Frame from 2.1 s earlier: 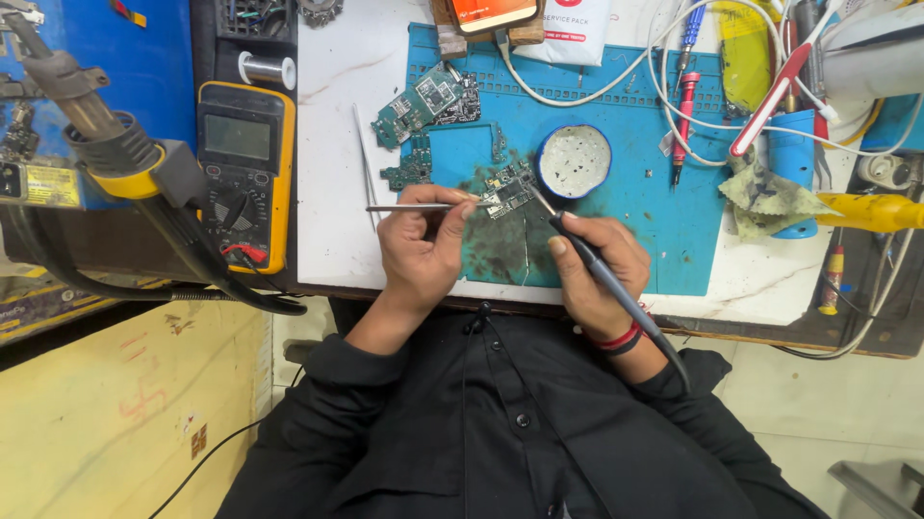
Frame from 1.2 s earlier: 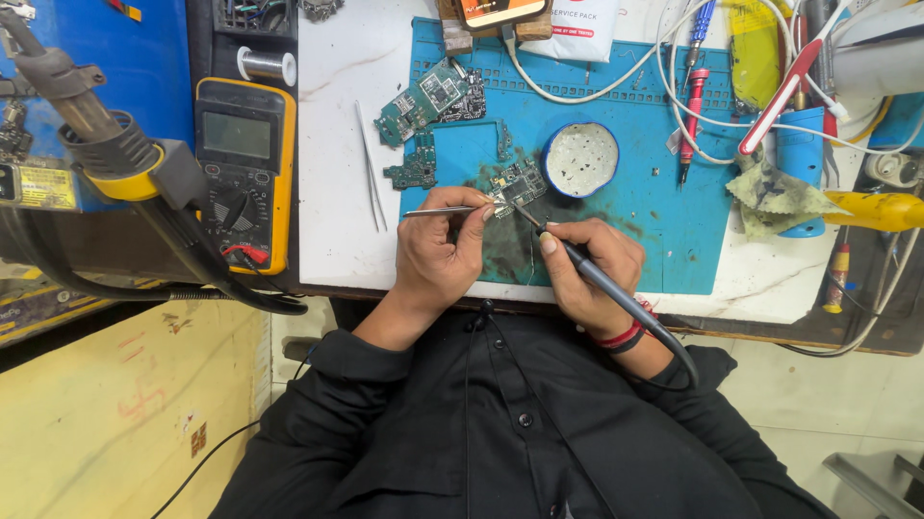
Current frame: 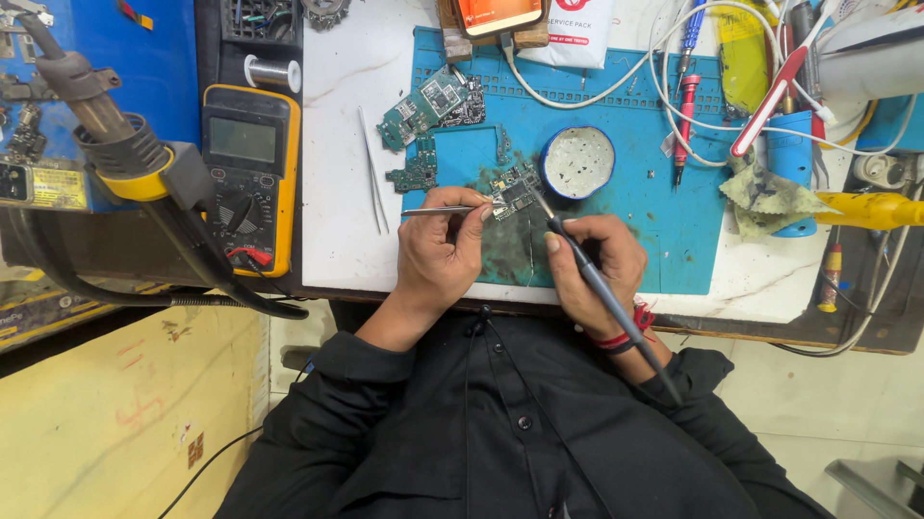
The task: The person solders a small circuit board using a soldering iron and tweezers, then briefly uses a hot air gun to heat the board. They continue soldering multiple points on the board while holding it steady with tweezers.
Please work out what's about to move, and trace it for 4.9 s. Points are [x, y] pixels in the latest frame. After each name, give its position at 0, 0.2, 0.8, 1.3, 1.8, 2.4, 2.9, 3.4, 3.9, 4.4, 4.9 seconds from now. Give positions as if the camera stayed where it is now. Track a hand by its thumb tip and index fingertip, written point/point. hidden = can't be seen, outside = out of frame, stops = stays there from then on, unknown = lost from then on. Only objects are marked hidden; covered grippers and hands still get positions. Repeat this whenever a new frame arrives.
grey soldering iron: [593, 278] [592, 274] [587, 271] [584, 281] [563, 243] [552, 231] [550, 228] stops
metal tweezers: [446, 211] [447, 210] [438, 206] [424, 211] [420, 186] [417, 180] [416, 176] stops
left hand: [487, 206]/[478, 200] [489, 208]/[479, 200] [477, 202]/[472, 195] [466, 207]/[460, 200] [456, 181]/[447, 173] [455, 175]/[446, 167] [454, 172]/[446, 163] stops
right hand: [552, 235]/[570, 224] [543, 240]/[559, 226] [542, 234]/[547, 228] [532, 241]/[537, 237] [518, 208]/[525, 208] [512, 200]/[519, 198] [512, 198]/[518, 196] [513, 199]/[519, 195] stops

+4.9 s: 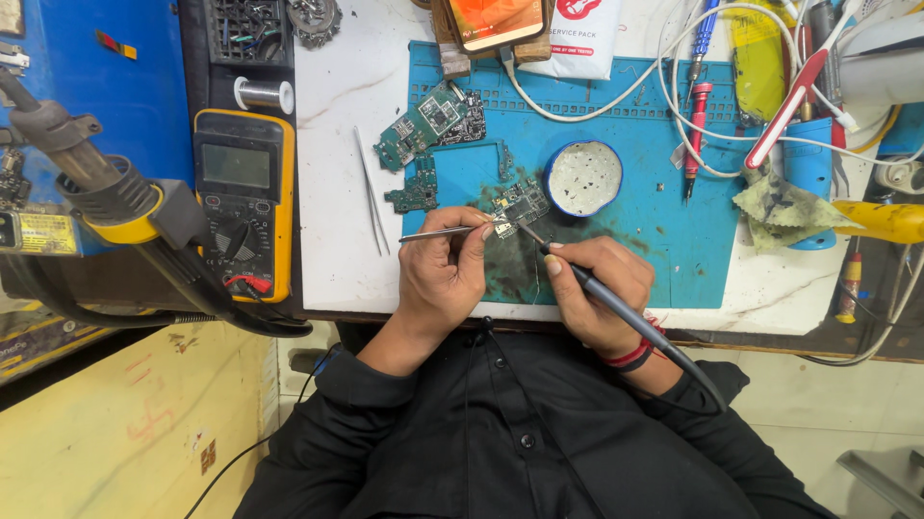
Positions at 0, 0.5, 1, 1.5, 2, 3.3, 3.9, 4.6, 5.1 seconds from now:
right hand: [550, 256]/[559, 251] [552, 255]/[560, 252] [556, 256]/[563, 253] [555, 253]/[566, 251] [555, 255]/[564, 251] [557, 254]/[567, 250] [555, 253]/[565, 247] [555, 251]/[567, 244] [560, 252]/[578, 244]

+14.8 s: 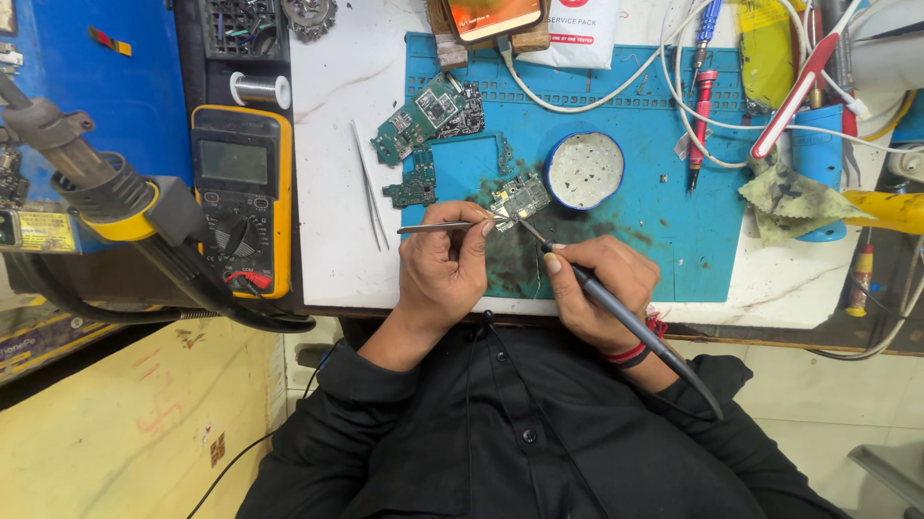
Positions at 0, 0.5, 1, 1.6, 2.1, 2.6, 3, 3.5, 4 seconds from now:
grey soldering iron: [595, 288] [594, 290] [593, 291] [587, 287] [589, 286] [610, 272] [602, 273] stops
right hand: [549, 253]/[562, 253] [550, 252]/[561, 255] [547, 255]/[557, 253] [542, 255]/[553, 249] [543, 256]/[559, 248] [560, 250]/[572, 234] [553, 241]/[562, 242] stops

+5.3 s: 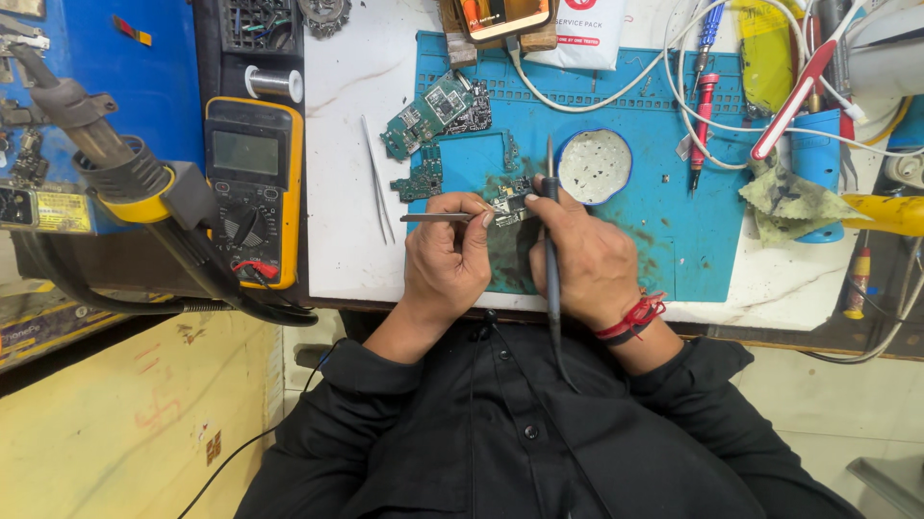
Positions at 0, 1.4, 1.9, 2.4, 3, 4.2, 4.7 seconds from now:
grey soldering iron: [552, 252] [593, 272] stops
right hand: [546, 237]/[533, 195] [543, 244]/[548, 236] stops

